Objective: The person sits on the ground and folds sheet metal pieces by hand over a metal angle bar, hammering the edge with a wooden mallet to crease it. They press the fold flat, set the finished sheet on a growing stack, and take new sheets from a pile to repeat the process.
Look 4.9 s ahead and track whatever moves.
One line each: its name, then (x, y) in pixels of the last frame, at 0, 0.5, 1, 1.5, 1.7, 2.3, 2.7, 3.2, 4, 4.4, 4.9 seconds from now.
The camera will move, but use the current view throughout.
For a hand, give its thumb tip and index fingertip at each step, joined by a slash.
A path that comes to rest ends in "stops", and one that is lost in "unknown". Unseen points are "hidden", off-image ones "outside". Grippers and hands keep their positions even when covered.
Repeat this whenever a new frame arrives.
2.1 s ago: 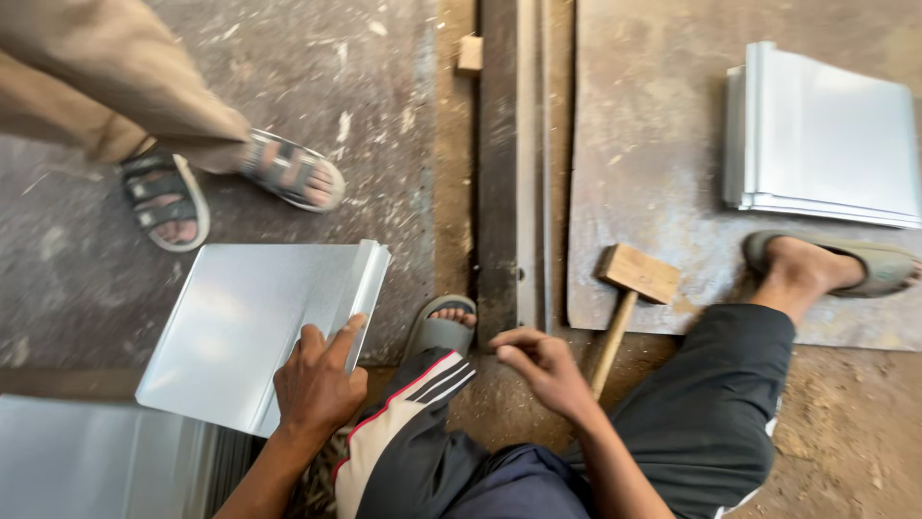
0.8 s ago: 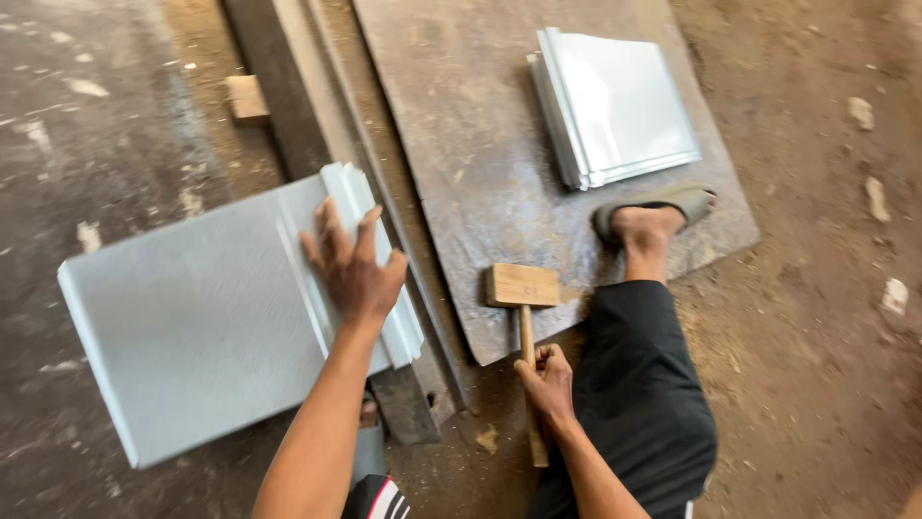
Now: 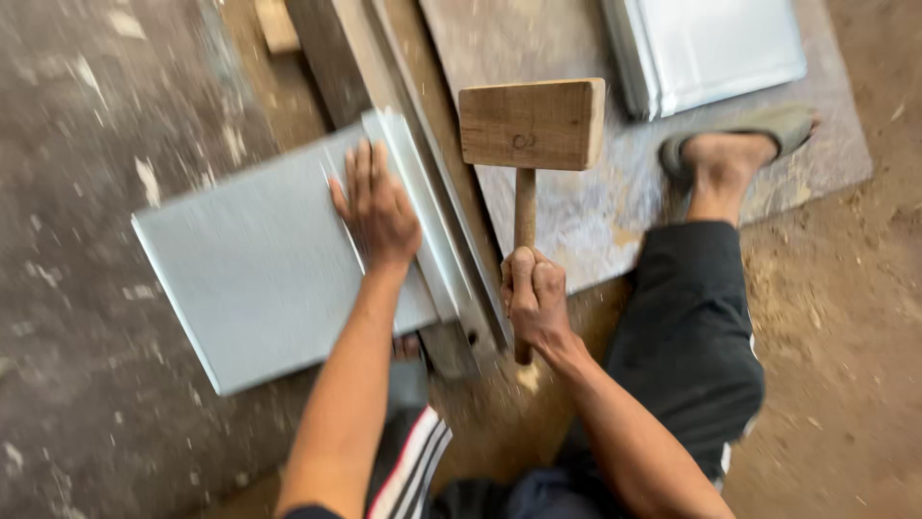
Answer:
wooden mallet: (527, 166) (506, 304) (529, 290) (512, 298) (670, 327) (689, 277) (609, 302) (505, 285) (488, 170) (429, 138) (493, 145)
ridged silver metal sheet: (288, 257) (292, 249) (292, 250) (274, 247) (268, 250) (274, 248) (271, 253) (274, 262) (287, 263) stops
left hand: (386, 179)/(372, 139) (383, 187)/(388, 151) (419, 191)/(407, 132) (402, 184)/(415, 180) (400, 176)/(411, 183) (406, 176)/(412, 179) (410, 168)/(412, 164) (446, 188)/(408, 143) (424, 217)/(432, 214) (428, 209)/(431, 210) (430, 213)/(430, 204)
right hand: (509, 248)/(503, 282) (541, 374)/(531, 401) (541, 351)/(543, 381) (537, 373)/(531, 395) (568, 395)/(549, 407) (568, 374)/(554, 385) (535, 384)/(531, 405) (529, 343)/(539, 377) (505, 253)/(499, 284) (477, 220)/(482, 251) (486, 252)/(490, 277)

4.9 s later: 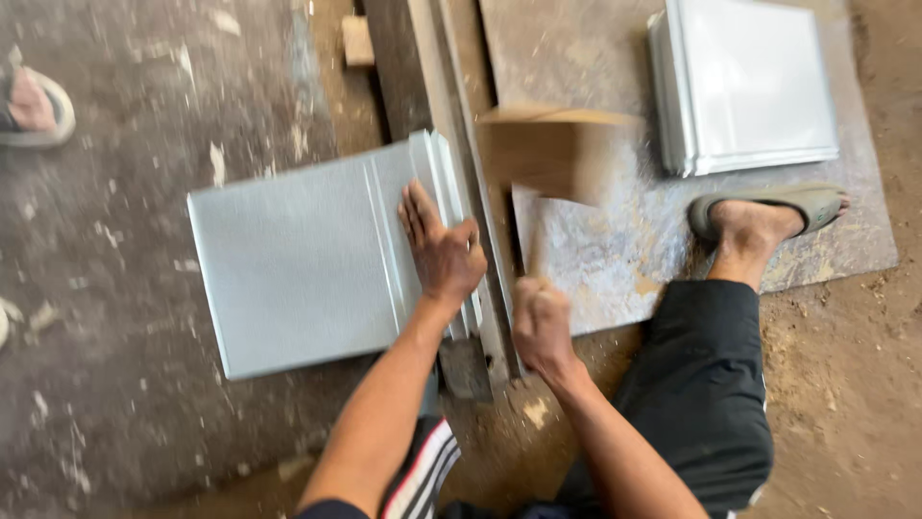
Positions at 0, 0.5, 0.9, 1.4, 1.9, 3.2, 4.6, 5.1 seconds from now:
wooden mallet: (547, 180) (632, 136) (569, 193) (522, 287) (613, 221) (659, 249) (508, 164) (519, 192)
left hand: (471, 236)/(472, 227) (472, 226)/(472, 224) (465, 212)/(432, 179) (429, 209)/(424, 176) (429, 213)/(427, 180) stops
right hand: (522, 278)/(521, 303) (572, 251)/(548, 271) (556, 284)/(546, 312) (526, 353)/(521, 378) (568, 329)/(545, 358) (592, 329)/(561, 350) (521, 235)/(525, 270) (525, 264)/(526, 298)

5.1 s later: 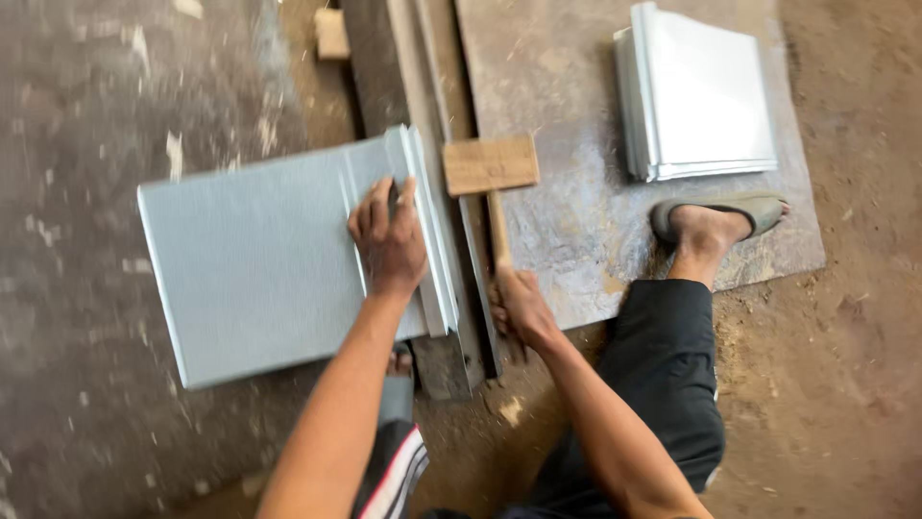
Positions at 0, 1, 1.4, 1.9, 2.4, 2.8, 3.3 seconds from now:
wooden mallet: (494, 192) (558, 293) (511, 319) (565, 307) stops
ridged silver metal sheet: (295, 259) (293, 246) (286, 247) (282, 256) (296, 194) (583, 270) (742, 130)
left hand: (406, 206)/(408, 174) (410, 210)/(412, 182) (404, 208)/(407, 177) (319, 374)/(333, 372) (330, 333)/(315, 304) (480, 227)/(493, 229) (487, 269)/(492, 256)
right hand: (499, 264)/(500, 298) (543, 376)/(527, 397) (522, 393)/(513, 425) (556, 361)/(573, 342) (608, 256)/(648, 204) (672, 397)/(660, 368) (743, 151)/(740, 157)

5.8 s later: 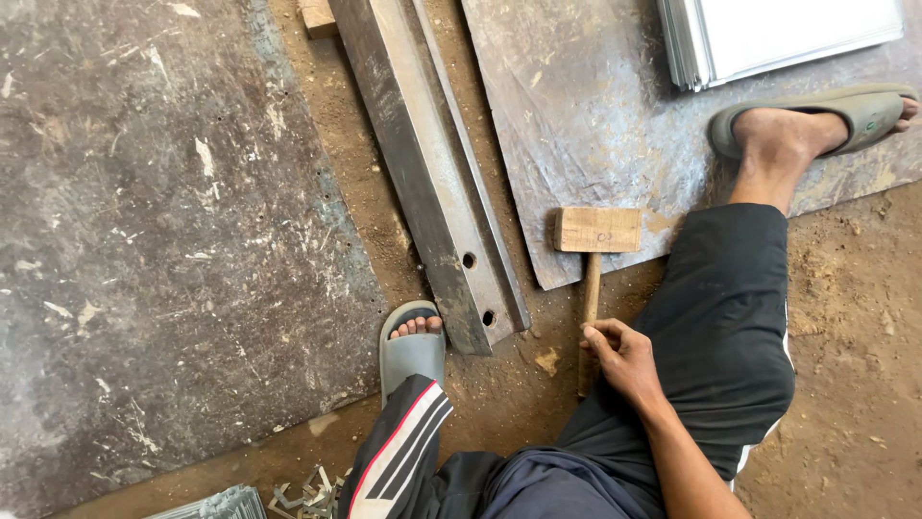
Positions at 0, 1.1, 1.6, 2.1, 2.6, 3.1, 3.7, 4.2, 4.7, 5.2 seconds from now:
wooden mallet: (595, 252) (582, 251) (523, 280) (643, 236) (572, 277) (531, 270) (514, 210) (450, 106) (531, 121) (626, 9)
ridged silver metal sheet: hidden (326, 212) (315, 216) (321, 216) (319, 215) (316, 226) (323, 229) stops
left hand: (154, 466)/(113, 458) (446, 160)/(454, 126) (434, 160)/(444, 160) (439, 159)/(441, 159) (436, 155)/(441, 157) (460, 164)/(438, 124) (451, 187)/(456, 187) stops
right hand: (585, 329)/(583, 326) (568, 334)/(561, 355) (541, 352)/(545, 377) (576, 358)/(573, 378) (569, 361)/(570, 384) (551, 336)/(563, 366) (533, 272)/(540, 311) (508, 184)/(519, 221) (517, 220)/(525, 251) (566, 184)/(544, 207)

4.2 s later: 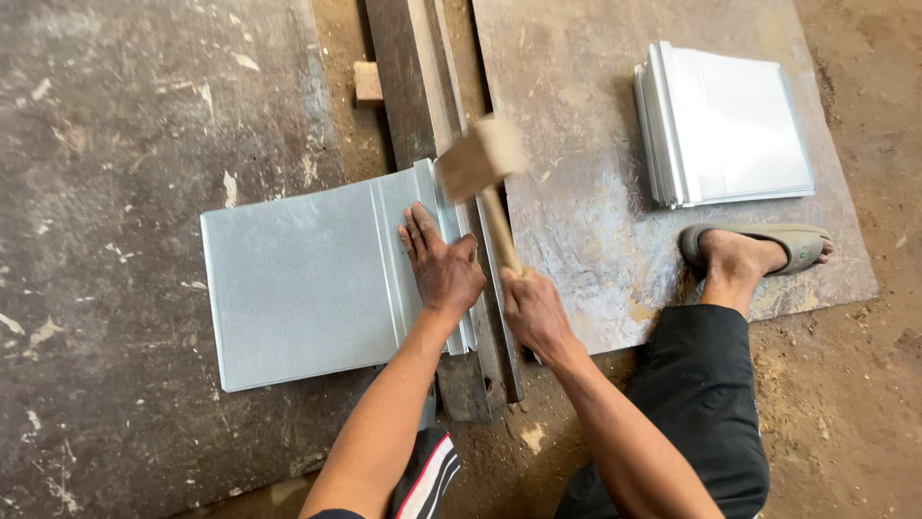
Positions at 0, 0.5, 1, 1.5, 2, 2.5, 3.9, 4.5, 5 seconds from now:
wooden mallet: (487, 189) (552, 212) (642, 143) (510, 261) (511, 250) (578, 307) (602, 207) (609, 177) (575, 197)
left hand: (466, 254)/(471, 249) (467, 254)/(470, 249) (465, 257)/(469, 251) (453, 234)/(436, 200) (431, 237)/(426, 205) stops
right hand: (526, 262)/(531, 296) (527, 294)/(528, 325) (577, 269)/(554, 286) (524, 324)/(528, 360) (548, 341)/(539, 365) (554, 393)/(542, 416) (556, 292)/(539, 319) (547, 254)/(533, 285) (535, 275)/(527, 306)

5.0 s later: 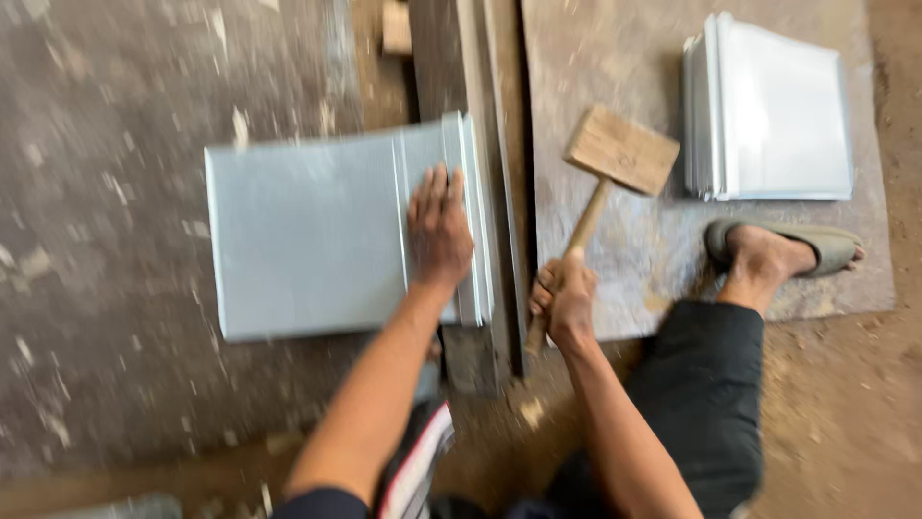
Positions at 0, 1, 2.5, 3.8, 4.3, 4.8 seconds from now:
wooden mallet: (609, 174) (603, 292) (591, 319) stops
ridged silver metal sheet: (346, 231) (345, 232) (497, 231) (790, 148) (709, 154) hidden
left hand: (454, 206)/(454, 169) (448, 202)/(453, 167) (507, 383)/(543, 386) (528, 292)/(535, 282) (363, 325)/(363, 309) outside
right hand: (554, 253)/(542, 284) (562, 370)/(546, 394) (589, 339)/(569, 314) (704, 160)/(714, 172) (601, 333)/(621, 339) (548, 382)/(573, 383)

